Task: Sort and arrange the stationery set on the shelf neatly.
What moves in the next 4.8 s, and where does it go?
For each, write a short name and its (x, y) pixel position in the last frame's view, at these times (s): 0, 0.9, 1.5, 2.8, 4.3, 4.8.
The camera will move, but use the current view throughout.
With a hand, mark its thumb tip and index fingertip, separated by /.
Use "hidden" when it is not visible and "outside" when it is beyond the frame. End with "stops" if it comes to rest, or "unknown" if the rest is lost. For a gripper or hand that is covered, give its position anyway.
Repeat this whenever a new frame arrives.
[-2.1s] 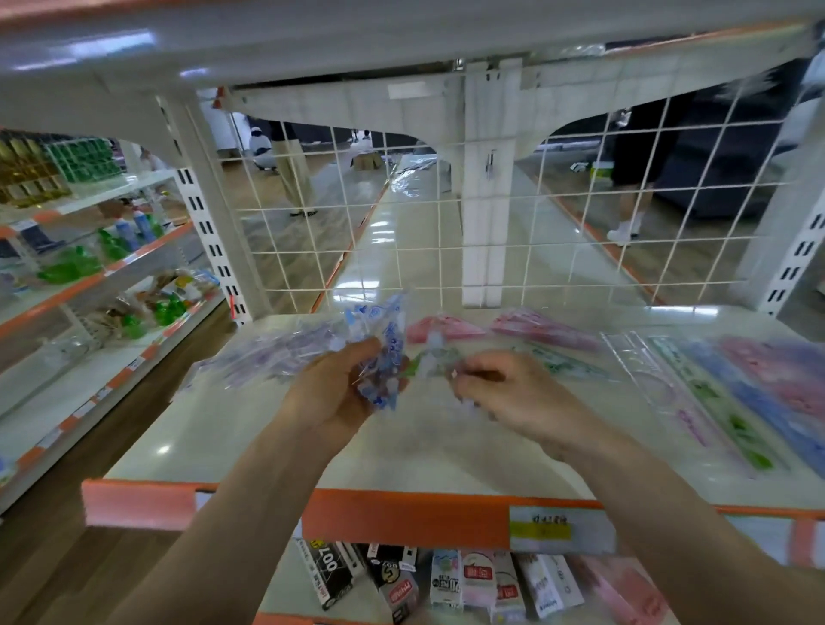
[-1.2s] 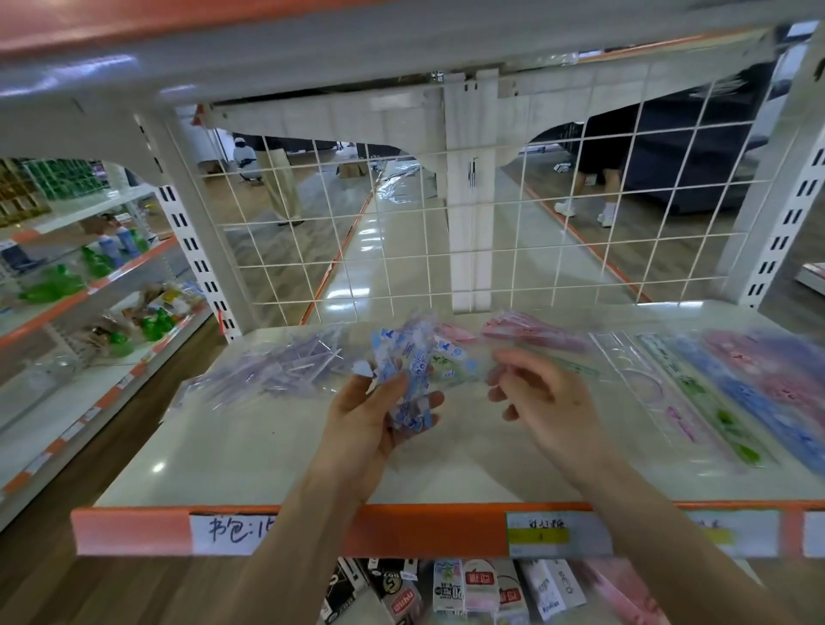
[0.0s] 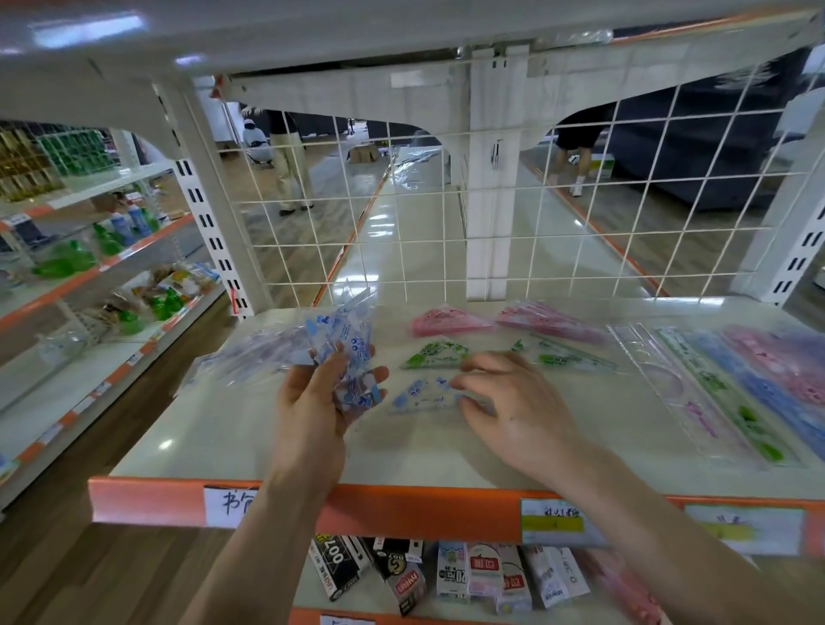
bunch of blue-patterned rulers: (343, 354) (417, 390) (430, 383) (403, 342) (413, 352) (361, 343)
blue-patterned set square: hidden hidden hidden (582, 407) (535, 403) (535, 403)
blue-patterned protractor: hidden hidden hidden hidden (443, 345) (467, 289)
left hand: (340, 351)/(350, 342) (424, 394)/(430, 385) (427, 391)/(428, 389) (398, 340)/(406, 353) (403, 351)/(412, 366) (362, 339)/(378, 344)
right hand: (456, 396)/(448, 389) (467, 368)/(467, 358) (498, 344)/(499, 341) (620, 405)/(599, 382) (473, 335)/(467, 339) (512, 299)/(510, 296)

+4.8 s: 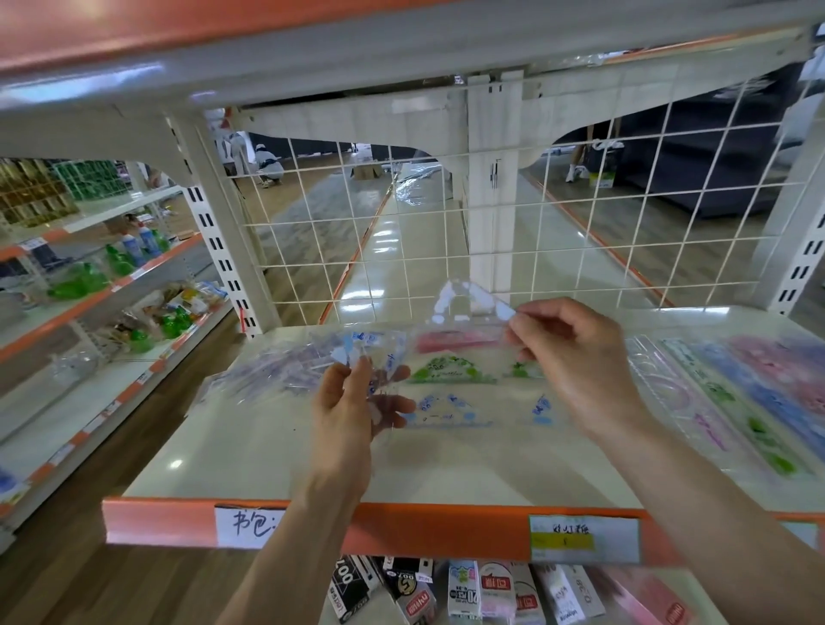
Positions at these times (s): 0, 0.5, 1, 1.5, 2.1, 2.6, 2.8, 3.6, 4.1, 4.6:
bunch of blue-patterned rulers: (367, 361) (394, 360) (413, 363) (367, 351) (358, 352) (401, 354) (376, 346) (366, 350) (347, 351) (362, 351)
blue-patterned protractor: (469, 307) (454, 333) (440, 357) (445, 359) (433, 405) (441, 410) (441, 410) (441, 410) (441, 410) hidden
blue-patterned protractor: hidden hidden hidden hidden hidden (420, 355) (430, 342) (428, 352) (448, 374) (430, 404)
left hand: (368, 357)/(384, 361) (376, 360)/(410, 367) (413, 374)/(420, 379) (364, 353)/(376, 359) (362, 356)/(373, 367) (396, 362)/(412, 363) (381, 359)/(401, 369) (377, 359)/(389, 362) (352, 358)/(366, 359) (381, 365)/(383, 368)
right hand: (514, 315)/(512, 312) (425, 408)/(430, 401) (467, 344)/(442, 319) (472, 363)/(476, 345) (451, 402)/(468, 386) (452, 343)/(441, 344) (474, 330)/(470, 330) (455, 372)/(453, 341) (475, 385)/(485, 375) (443, 383)/(445, 386)

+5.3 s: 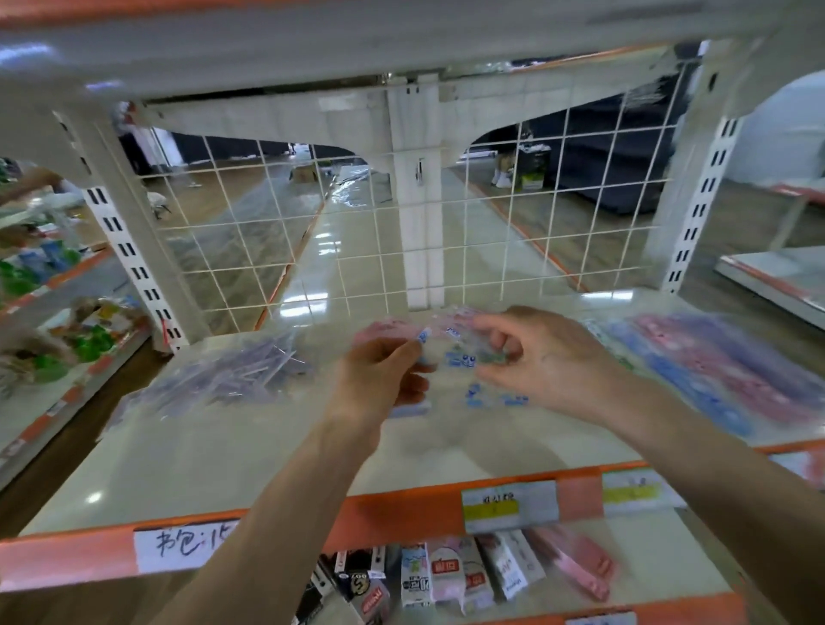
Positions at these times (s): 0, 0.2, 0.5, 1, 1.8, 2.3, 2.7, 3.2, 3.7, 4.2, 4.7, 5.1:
bunch of blue-patterned rulers: (451, 348) (483, 342) (503, 379) (505, 395) (510, 391) (513, 388) (494, 387) hidden hidden hidden hidden hidden
blue-patterned set square: (495, 397) (495, 397) (495, 397) (514, 399) (518, 393) (521, 390) (493, 386) hidden hidden hidden hidden hidden
bunch of clear purple rulers: (213, 381) (213, 381) (213, 381) (213, 381) (213, 381) (213, 381) (213, 381) (213, 381) (213, 362) (186, 370) (84, 414) (61, 426)
left hand: (417, 348)/(427, 354) (447, 341)/(455, 346) (427, 346)/(437, 349) (457, 379)/(459, 353) (491, 393)/(479, 368) (489, 381)/(490, 374) (473, 384)/(473, 363) (207, 357)/(212, 349) (217, 379)/(194, 374) (188, 371)/(173, 410) (129, 394)/(142, 394) (104, 405)/(114, 413)
right hand: (470, 363)/(456, 315) (494, 363)/(485, 316) (528, 370)/(521, 365) (510, 420)/(522, 405) (519, 398)/(523, 396) (524, 392)/(512, 393) (511, 387)/(506, 383) (281, 353)/(296, 327) (244, 369)/(274, 369) (228, 364)/(268, 352) (119, 416)/(147, 385) (137, 423)/(161, 416)

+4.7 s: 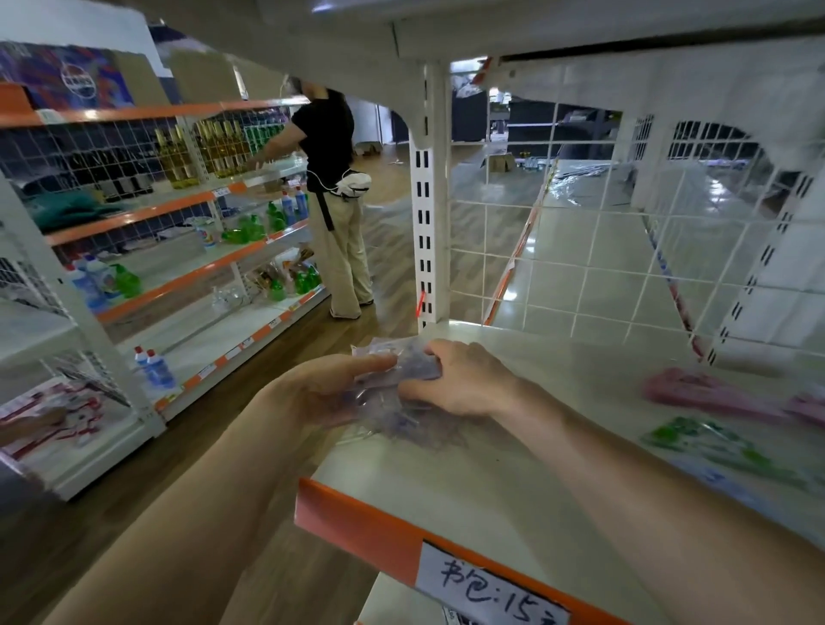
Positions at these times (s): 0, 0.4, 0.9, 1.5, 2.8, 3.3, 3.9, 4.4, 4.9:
bunch of clear purple rulers: (397, 387) (390, 398) (417, 400) (505, 360) (514, 361) (449, 340) (450, 338) (459, 334) (505, 365)
clear purple set square: hidden hidden hidden hidden (539, 339) (575, 365) (559, 371) hidden hidden
left hand: (401, 364)/(401, 364) (384, 370)/(383, 377) (421, 368)/(430, 360) (479, 354)/(498, 358) (475, 357)/(494, 345) (438, 327)/(440, 327) (437, 332)/(445, 325) (452, 334)/(464, 326) (494, 369)/(513, 359)
right hand: (392, 385)/(410, 358) (414, 402)/(427, 399) (447, 401)/(466, 371) (531, 346)/(547, 319) (565, 360)/(566, 373) (621, 369)/(619, 383) (577, 369)/(566, 367) (545, 327)/(538, 335) (540, 275)/(535, 294)

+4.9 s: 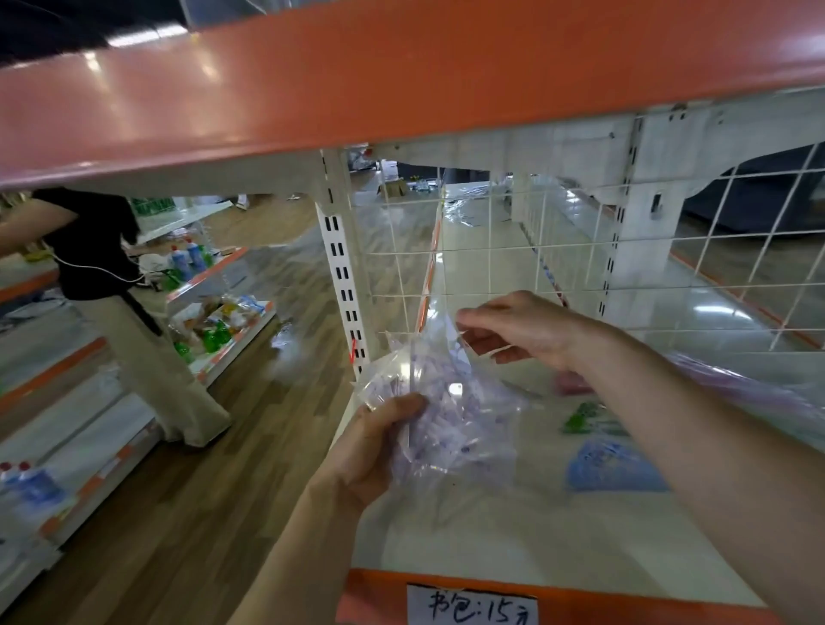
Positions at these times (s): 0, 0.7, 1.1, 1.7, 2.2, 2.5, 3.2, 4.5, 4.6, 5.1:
bunch of clear purple rulers: (445, 410) (409, 399) (405, 396) (458, 383) (487, 379) (504, 381) (519, 388) (387, 401) (380, 401) (370, 396)
blue-patterned set square: hidden hidden (433, 425) (510, 414) (703, 403) (795, 446) (807, 486) hidden hidden hidden
left hand: (434, 408)/(447, 392) (409, 384)/(427, 376) (414, 383)/(419, 383) (458, 377)/(474, 369) (503, 363)/(499, 361) (521, 365)/(524, 360) (513, 374)/(544, 373) (382, 391)/(394, 384) (379, 390)/(389, 385) (375, 391)/(382, 387)
right hand: (454, 316)/(454, 332) (456, 350)/(452, 350) (449, 417)/(437, 403) (561, 390)/(554, 383) (763, 416)/(762, 410) outside (726, 410)/(711, 395) (459, 379)/(456, 381) (450, 394)/(450, 381) (451, 361)/(456, 372)

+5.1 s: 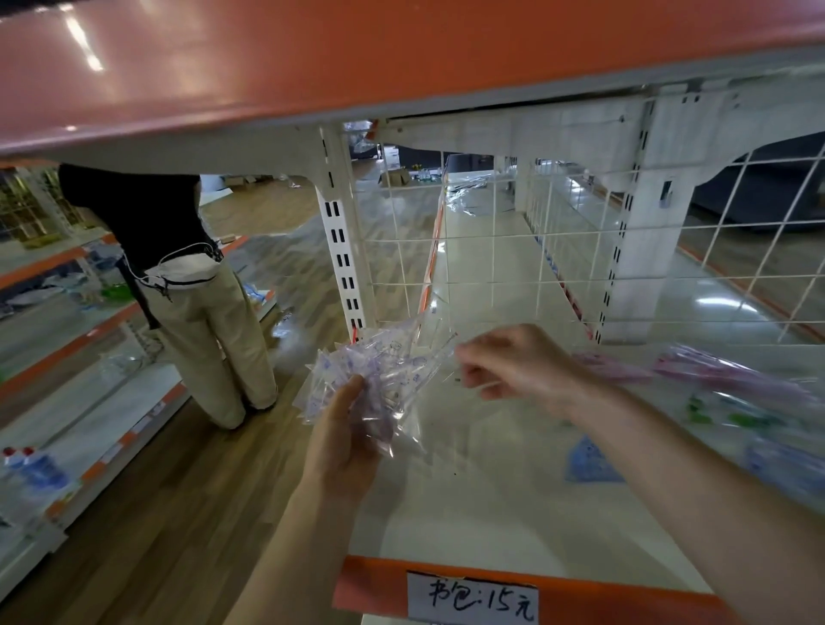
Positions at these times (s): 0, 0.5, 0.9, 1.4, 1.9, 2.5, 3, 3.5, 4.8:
bunch of clear purple rulers: (371, 384) (386, 385) (390, 387) (389, 386) (365, 391) (382, 385) (393, 390) stops
clear purple set square: hidden hidden hidden (441, 357) (492, 337) (484, 367) (500, 375) stops
clear purple set square: hidden hidden hidden hidden hidden hidden (427, 330) (424, 343) (455, 331)
left hand: (376, 380)/(383, 375) (384, 381)/(392, 378) (390, 382)/(400, 378) (385, 384)/(380, 371) (370, 388)/(368, 378) (383, 380)/(383, 369) (396, 386)/(405, 375) (397, 382)/(397, 375) (397, 390)/(404, 375)
right hand: (453, 350)/(458, 361) (458, 341)/(457, 341) (439, 340)/(437, 350) (477, 362)/(475, 356) (518, 344)/(528, 350) (495, 355)/(510, 367) (474, 307)/(471, 311) (478, 334)/(476, 336) (486, 344)/(489, 342)

